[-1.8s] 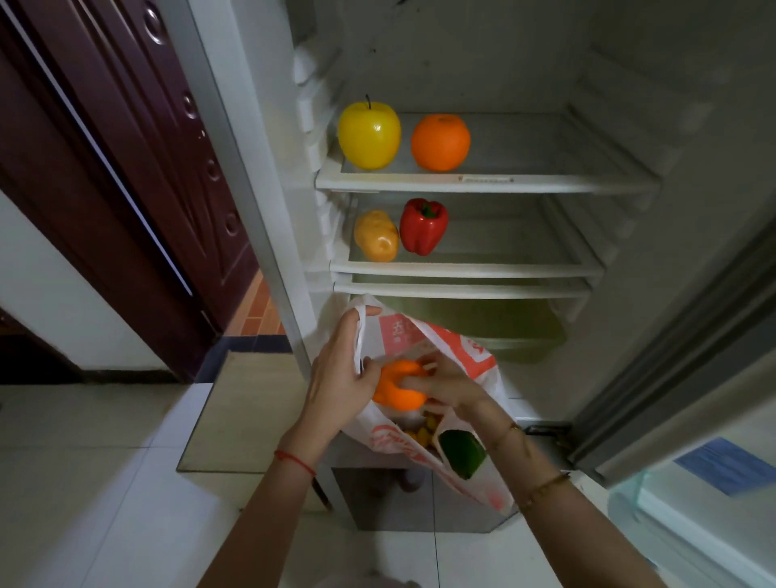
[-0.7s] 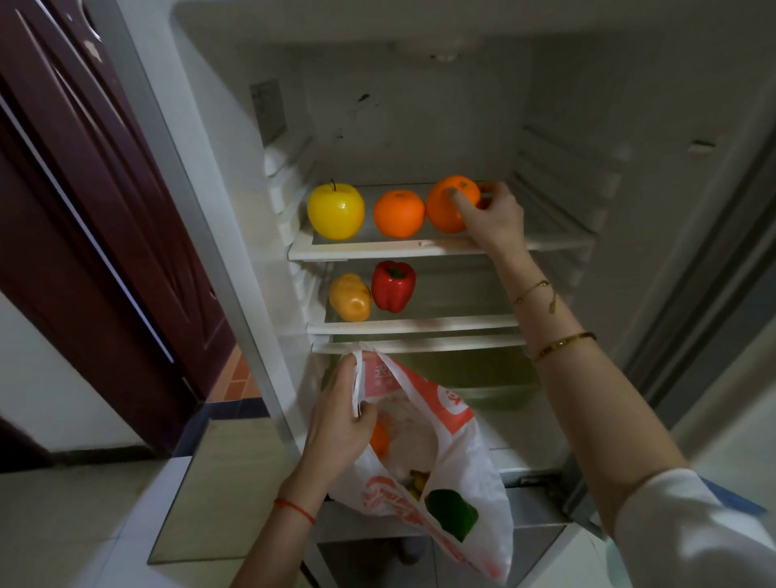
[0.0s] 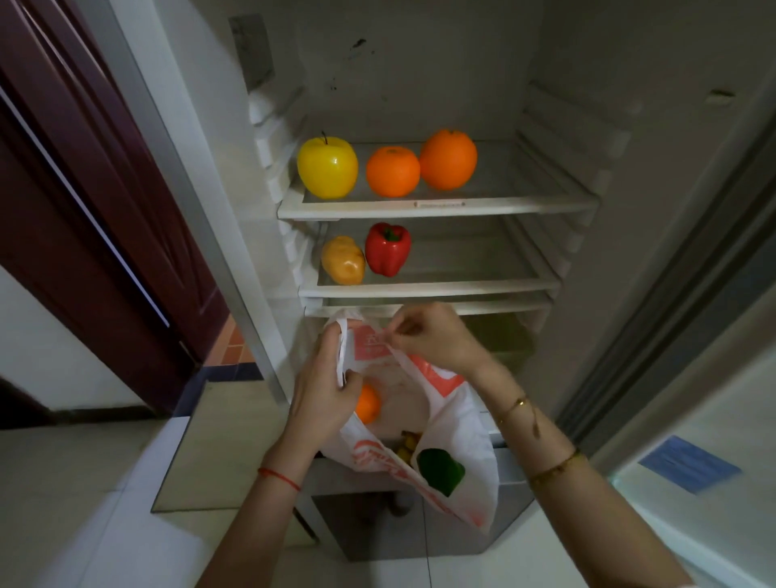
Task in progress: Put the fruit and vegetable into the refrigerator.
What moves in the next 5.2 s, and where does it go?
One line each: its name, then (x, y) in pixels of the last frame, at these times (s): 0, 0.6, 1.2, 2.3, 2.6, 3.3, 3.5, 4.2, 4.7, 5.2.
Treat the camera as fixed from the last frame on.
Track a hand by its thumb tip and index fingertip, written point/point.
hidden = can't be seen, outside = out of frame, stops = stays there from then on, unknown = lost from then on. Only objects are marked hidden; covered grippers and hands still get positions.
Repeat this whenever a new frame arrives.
white plastic bag with red print: (415, 415) (400, 400) (402, 401) (421, 406) (421, 410) (418, 430) (421, 424) (432, 419) (431, 425) (434, 418)
orange: (365, 402) (355, 396) (365, 391) (512, 160) (508, 157) (502, 155) stops
orange: hidden hidden hidden hidden hidden hidden (445, 415) (445, 411) (439, 359) (541, 198)
left hand: (355, 367)/(353, 316) (344, 375)/(338, 323) (344, 348)/(345, 311) (371, 336)/(375, 292) (371, 343)/(377, 295) (370, 391)/(386, 349) (378, 395)/(389, 354) (393, 386)/(394, 337) (377, 370)/(390, 316) (379, 364)/(394, 308)
right hand: (388, 340)/(387, 340) (339, 403)/(358, 374) (348, 398)/(369, 368) (498, 158)/(539, 124) (501, 161)/(545, 132) (422, 421)/(422, 413) (446, 410)/(446, 404) (437, 424)/(449, 377) (450, 341)/(434, 336) (527, 201)/(564, 184)

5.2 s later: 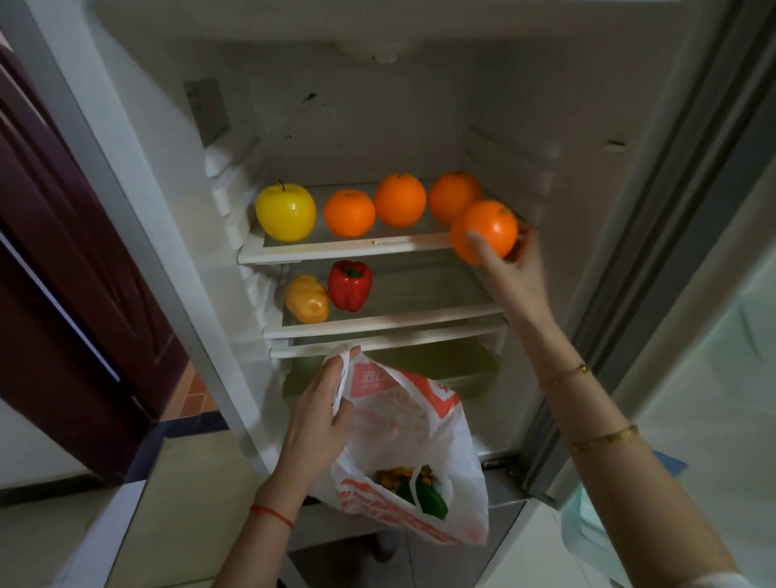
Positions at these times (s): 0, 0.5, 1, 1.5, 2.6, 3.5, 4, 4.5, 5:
orange: (484, 232) (501, 204) (490, 202) stops
green bell pepper: (423, 497) (423, 497) (423, 497) (423, 497) (384, 457) (414, 283) (400, 277) (393, 275) (393, 275)
left hand: (349, 400)/(358, 343) (348, 396)/(357, 339) (344, 393)/(352, 336) (338, 403)/(346, 345) (331, 433)/(341, 381) (337, 410)/(345, 356) (335, 403)/(341, 350) stops
right hand: (471, 236)/(502, 218) (487, 197)/(522, 185) (468, 204)/(515, 185) (399, 365)/(399, 366) (376, 474)/(378, 429) (397, 295)/(434, 264) (378, 282)/(414, 254) (381, 285)/(418, 255) (400, 296)/(431, 279)

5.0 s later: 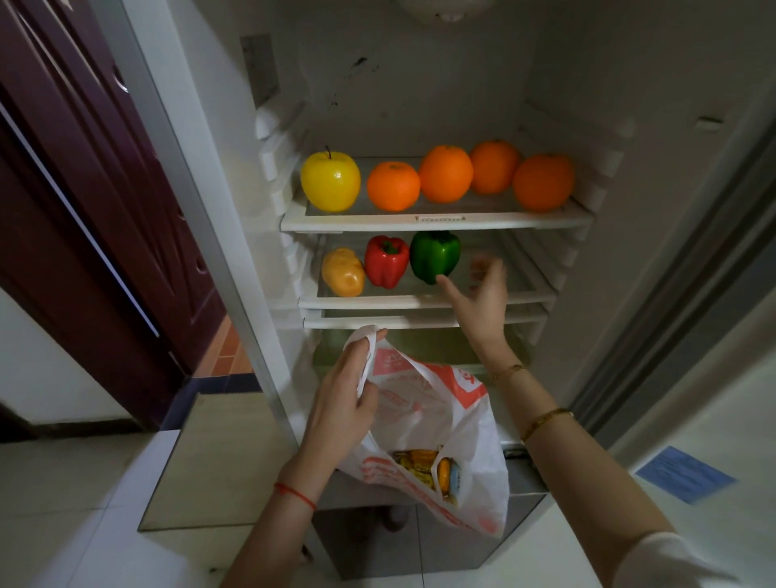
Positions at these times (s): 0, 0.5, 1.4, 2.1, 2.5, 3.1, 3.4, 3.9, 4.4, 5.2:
white plastic bag with red print: (432, 430) (445, 449) (427, 443) (420, 439) (420, 438) (420, 437) (416, 436) (413, 440) (411, 452) (426, 471)
bunch of yellow-wrapped candies: hidden hidden hidden hidden hidden hidden hidden (405, 478) (403, 450) (639, 525)
left hand: (367, 379)/(383, 326) (390, 424)/(400, 397) (366, 426)/(367, 384) (368, 422)/(375, 378) (365, 420)/(373, 380) (363, 416)/(370, 378) (361, 414)/(368, 375) (356, 420)/(365, 378) (366, 422)/(368, 389) (412, 433)/(413, 401)
right hand: (439, 277)/(473, 262) (419, 451)/(411, 448) (438, 487)/(427, 452) (432, 469)/(423, 437) (421, 464)/(417, 440) (416, 479)/(418, 460) (416, 481)/(418, 464) (411, 483)/(411, 459) (402, 459)/(409, 462) (636, 518)/(649, 556)

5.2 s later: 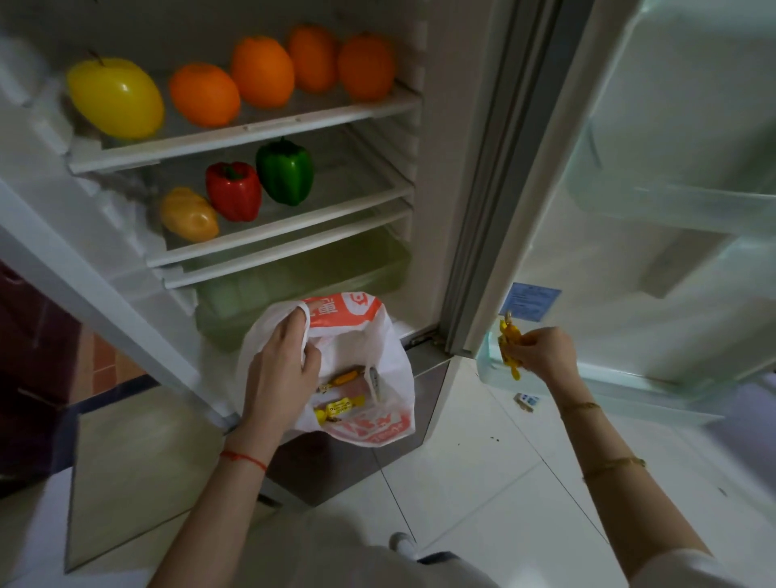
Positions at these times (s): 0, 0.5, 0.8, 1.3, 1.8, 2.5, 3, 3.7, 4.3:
white plastic bag with red print: (337, 370) (338, 369) (337, 369) (336, 370) (322, 365) (310, 357) (311, 360) (337, 379) (342, 379)
bunch of yellow-wrapped candies: (337, 409) (337, 409) (337, 409) (337, 409) (337, 409) (303, 401) (307, 393) (395, 342) (526, 334)
left hand: (313, 343)/(306, 315) (305, 344)/(299, 320) (303, 344)/(294, 317) (285, 354)/(276, 333) (267, 364)/(258, 351) (250, 358)/(242, 336) (256, 359)/(246, 341) (315, 357)/(307, 329) (333, 350)/(323, 321)
right hand: (507, 342)/(519, 363) (496, 354)/(511, 359) (491, 356)/(508, 361) (380, 360)/(384, 363) (341, 404)/(325, 394) (295, 413)/(301, 397) (309, 398)/(312, 384) (392, 361)/(404, 346) (524, 346)/(538, 356)

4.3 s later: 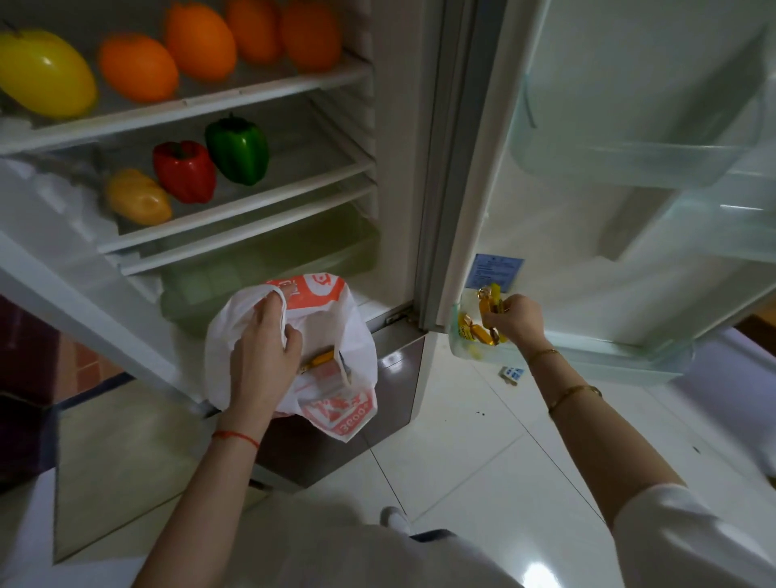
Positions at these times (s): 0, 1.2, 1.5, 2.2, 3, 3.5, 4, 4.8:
white plastic bag with red print: (303, 354) (294, 351) (284, 341) (285, 335) (284, 330) (282, 330) (284, 337) (311, 347)
bunch of orange- and blue-wrapped snacks: (327, 360) (327, 360) (327, 360) (322, 351) (311, 356) (313, 364) (304, 363) (388, 313)
left hand: (293, 326)/(282, 297) (262, 326)/(248, 304) (248, 327)/(232, 298) (264, 324)/(251, 299) (254, 318)/(237, 292) (252, 318)/(238, 290) (247, 323)/(236, 294) (308, 309)/(304, 270)
right hand: (490, 315)/(503, 324) (322, 340)/(324, 343) (322, 352)/(320, 346) (326, 354)/(333, 338) (341, 374)/(334, 350) (334, 372)/(323, 351) (310, 369)/(303, 349) (383, 325)/(396, 319)

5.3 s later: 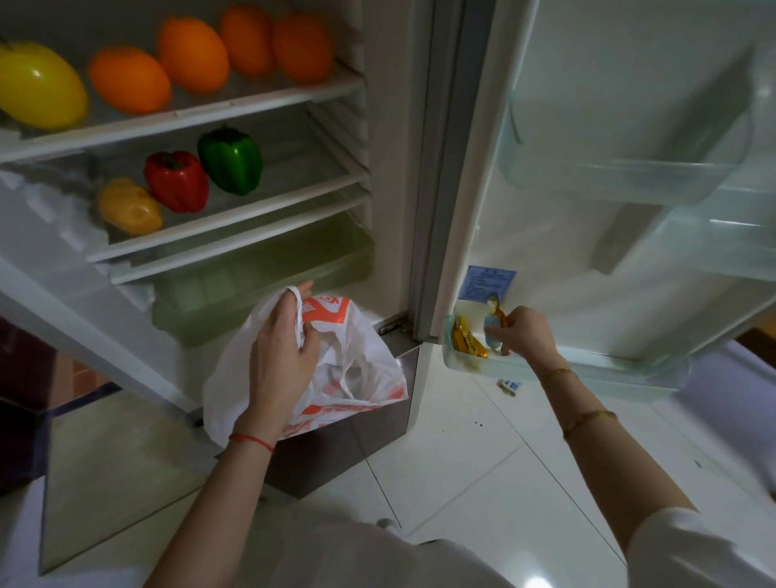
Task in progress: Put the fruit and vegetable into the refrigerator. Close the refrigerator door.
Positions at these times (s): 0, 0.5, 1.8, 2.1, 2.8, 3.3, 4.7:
white plastic bag with red print: (318, 364) (320, 362) (268, 418) (179, 482) (11, 564) outside (42, 412)
bunch of orange- and blue-wrapped snacks: (496, 325) (481, 342) (477, 349) (477, 349) hidden hidden hidden
left hand: (310, 322)/(310, 284) (310, 319)/(305, 285) (173, 422)/(147, 381) (66, 518)/(15, 498) outside outside (41, 431)/(58, 424)
right hand: (489, 329)/(503, 338) (476, 338)/(501, 348) (280, 380)/(280, 390) (193, 414)/(184, 411) outside outside (66, 353)/(71, 332)

